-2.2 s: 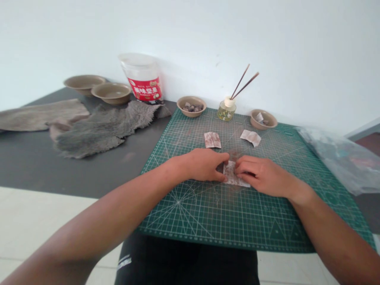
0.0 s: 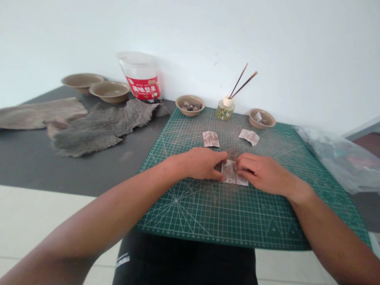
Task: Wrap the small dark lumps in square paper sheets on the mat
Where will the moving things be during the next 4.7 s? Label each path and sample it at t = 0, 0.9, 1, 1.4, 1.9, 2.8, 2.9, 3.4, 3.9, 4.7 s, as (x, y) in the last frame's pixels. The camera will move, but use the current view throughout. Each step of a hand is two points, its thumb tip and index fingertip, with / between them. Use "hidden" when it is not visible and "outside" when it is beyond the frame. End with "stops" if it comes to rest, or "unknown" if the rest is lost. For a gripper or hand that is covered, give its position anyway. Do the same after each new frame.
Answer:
small dark lump: (236, 167) hidden hidden hidden (236, 176) (237, 164) (234, 176) (233, 162) (237, 164) (238, 172)
right hand: (237, 174)/(238, 177) (236, 171)/(233, 174) (237, 171)/(235, 174) (236, 169)/(236, 173) (237, 179)/(239, 182) (237, 171)/(239, 175) (235, 177)/(237, 181) (236, 170)/(239, 175) (242, 168)/(244, 172) (237, 176)/(239, 180)

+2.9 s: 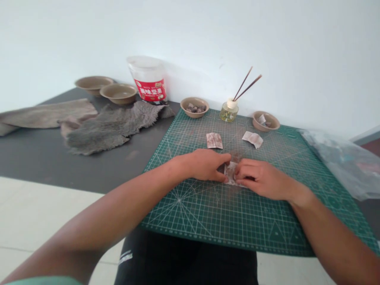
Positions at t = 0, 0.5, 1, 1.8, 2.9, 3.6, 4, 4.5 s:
small dark lump: (235, 177) (235, 163) (238, 165) (239, 172) (234, 162) (238, 173) (231, 176) (239, 174)
right hand: (236, 177)/(238, 182) (237, 170)/(240, 175) (243, 168)/(245, 173) (238, 177)/(240, 181) (239, 169)/(240, 174) (237, 177)/(240, 182) (238, 177)/(239, 182) (239, 178)/(243, 183)

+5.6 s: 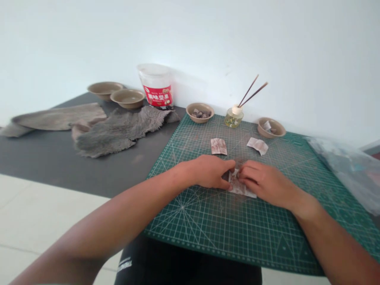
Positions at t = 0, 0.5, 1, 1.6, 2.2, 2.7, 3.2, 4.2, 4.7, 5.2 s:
small dark lump: (238, 177) (242, 183) (243, 173) (241, 173) (238, 175) (246, 184) (243, 173) (225, 204) (232, 193) (236, 186)
right hand: (246, 180)/(246, 186) (245, 183)/(245, 188) (246, 181)/(249, 185) (246, 179)/(249, 184) (246, 180)/(245, 185) (247, 186)/(246, 190) (245, 182)/(246, 187) (232, 211)/(228, 213) unknown

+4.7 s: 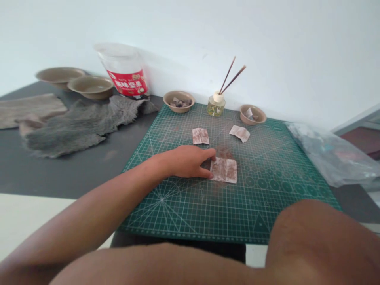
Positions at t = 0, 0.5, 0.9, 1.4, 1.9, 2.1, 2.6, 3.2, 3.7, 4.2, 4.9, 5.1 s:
small dark lump: (207, 183) (214, 175) (218, 170) (217, 172) (224, 164) (217, 165) (223, 173) (225, 170) (220, 165) (224, 171) (219, 173) (220, 169)

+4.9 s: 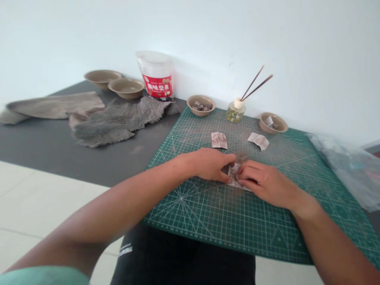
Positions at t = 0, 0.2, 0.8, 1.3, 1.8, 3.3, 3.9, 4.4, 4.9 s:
small dark lump: (237, 177) (239, 173) (235, 180) (242, 169) (236, 178) (243, 179) (245, 169) (235, 175) (243, 178)

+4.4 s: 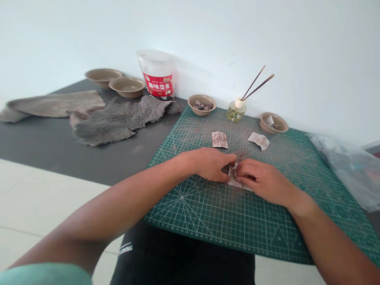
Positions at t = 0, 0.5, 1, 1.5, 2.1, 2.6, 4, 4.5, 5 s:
small dark lump: (236, 175) (244, 178) (237, 165) (239, 182) (243, 182) (245, 168) (259, 181) (274, 195) (304, 225)
left hand: (230, 181)/(229, 168) (230, 181)/(229, 168) (230, 180)/(229, 168) (229, 181)/(230, 168) (229, 181)/(230, 168) (229, 180)/(229, 168) (237, 152)/(239, 152) (237, 156)/(241, 153) (237, 157)/(242, 155)
right hand: (242, 178)/(243, 182) (243, 178)/(246, 182) (242, 175)/(243, 179) (243, 180)/(245, 183) (244, 180)/(246, 183) (245, 175)/(247, 179) (262, 187)/(258, 181) unknown

